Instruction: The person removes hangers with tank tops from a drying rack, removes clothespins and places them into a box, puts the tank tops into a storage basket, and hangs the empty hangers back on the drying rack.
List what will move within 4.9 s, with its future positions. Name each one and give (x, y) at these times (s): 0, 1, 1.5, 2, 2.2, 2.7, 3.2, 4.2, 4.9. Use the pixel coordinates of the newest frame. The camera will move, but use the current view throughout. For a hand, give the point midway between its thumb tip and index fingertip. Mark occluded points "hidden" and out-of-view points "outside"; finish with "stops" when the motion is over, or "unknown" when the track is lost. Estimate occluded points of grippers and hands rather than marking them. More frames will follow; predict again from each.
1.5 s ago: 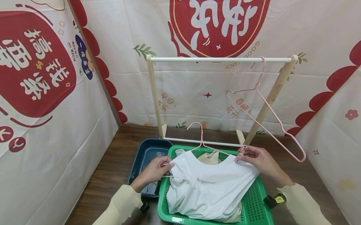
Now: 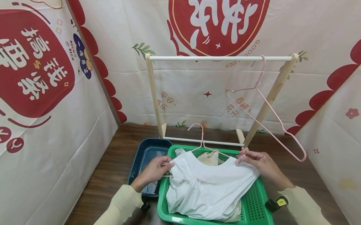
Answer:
pink wire hanger: (202, 146) (202, 147) (202, 146) (202, 147) (202, 147) (202, 146) (202, 146) (201, 146) (198, 128)
pink clothespin: (241, 156) (242, 157) (243, 156) (248, 152) (245, 152) (241, 150) (235, 149) (213, 146) (195, 143)
right hand: (246, 155) (247, 155) (249, 152) (253, 149) (250, 150) (245, 149) (240, 146) (221, 141) (204, 140)

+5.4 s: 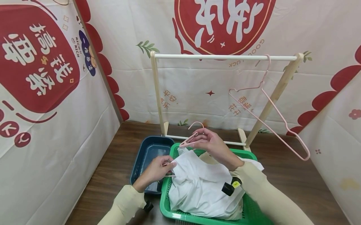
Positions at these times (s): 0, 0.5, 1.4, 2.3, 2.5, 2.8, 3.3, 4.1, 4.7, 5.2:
white tank top: (204, 185) (203, 185) (199, 187) (198, 194) (198, 194) (198, 194) (199, 194) (201, 190) (206, 186) (208, 185)
pink wire hanger: (200, 124) (201, 125) (204, 139) (204, 144) (204, 145) (203, 145) (203, 146) (204, 142) (203, 128) (204, 145)
pink clothespin: (188, 141) (181, 141) (172, 140) (170, 142) (171, 143) (170, 144) hidden hidden hidden hidden
right hand: (198, 140) (190, 140) (180, 140) (176, 143) (177, 144) (178, 145) (177, 146) (182, 145) (200, 143) (213, 144)

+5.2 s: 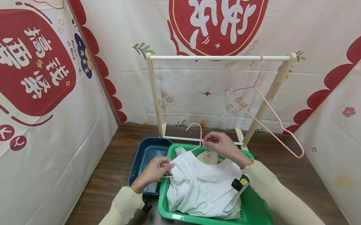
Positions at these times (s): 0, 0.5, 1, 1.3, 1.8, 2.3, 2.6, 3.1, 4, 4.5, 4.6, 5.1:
white tank top: (205, 185) (206, 185) (206, 185) (207, 185) (207, 186) (208, 185) (209, 185) (209, 184) (210, 184) (211, 182) stops
pink wire hanger: (201, 145) (202, 145) (203, 146) (204, 146) (207, 147) (212, 148) (215, 148) (218, 148) (227, 147) (235, 144) (235, 144) (239, 143)
left hand: (180, 166) (180, 166) (180, 165) (181, 165) (181, 164) (179, 162) (178, 161) (173, 158) (167, 155) (163, 153) stops
right hand: (210, 144) (216, 146) (216, 148) (215, 149) (217, 150) (221, 152) (224, 153) (227, 154) (236, 153) (241, 150) (242, 149) (247, 149)

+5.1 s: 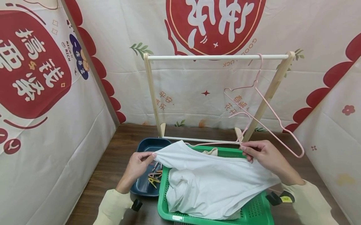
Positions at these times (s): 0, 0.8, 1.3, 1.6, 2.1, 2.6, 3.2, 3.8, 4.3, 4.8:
white tank top: (213, 181) (214, 179) (212, 180) (211, 181) (209, 184) (207, 185) stops
pink wire hanger: (239, 143) (241, 143) (242, 137) (236, 138) (224, 135) (218, 133) (219, 127) (221, 119) (220, 116) (214, 112)
left hand: (162, 154) (161, 155) (162, 155) (166, 156) (171, 159) (174, 163) (177, 171) (171, 165) (172, 168) (174, 169)
right hand: (246, 148) (249, 146) (250, 143) (243, 145) (231, 142) (225, 139) (224, 133) (226, 125) (224, 123) (220, 118)

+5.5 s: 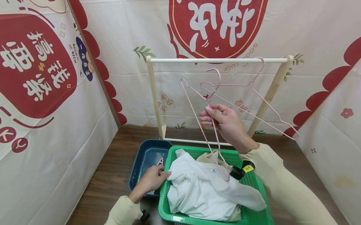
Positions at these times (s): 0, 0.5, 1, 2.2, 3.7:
pink wire hanger: (206, 103) (202, 97) (201, 89) (198, 90) (206, 94)
right hand: (211, 109) (205, 102) (204, 92) (203, 95) (232, 118)

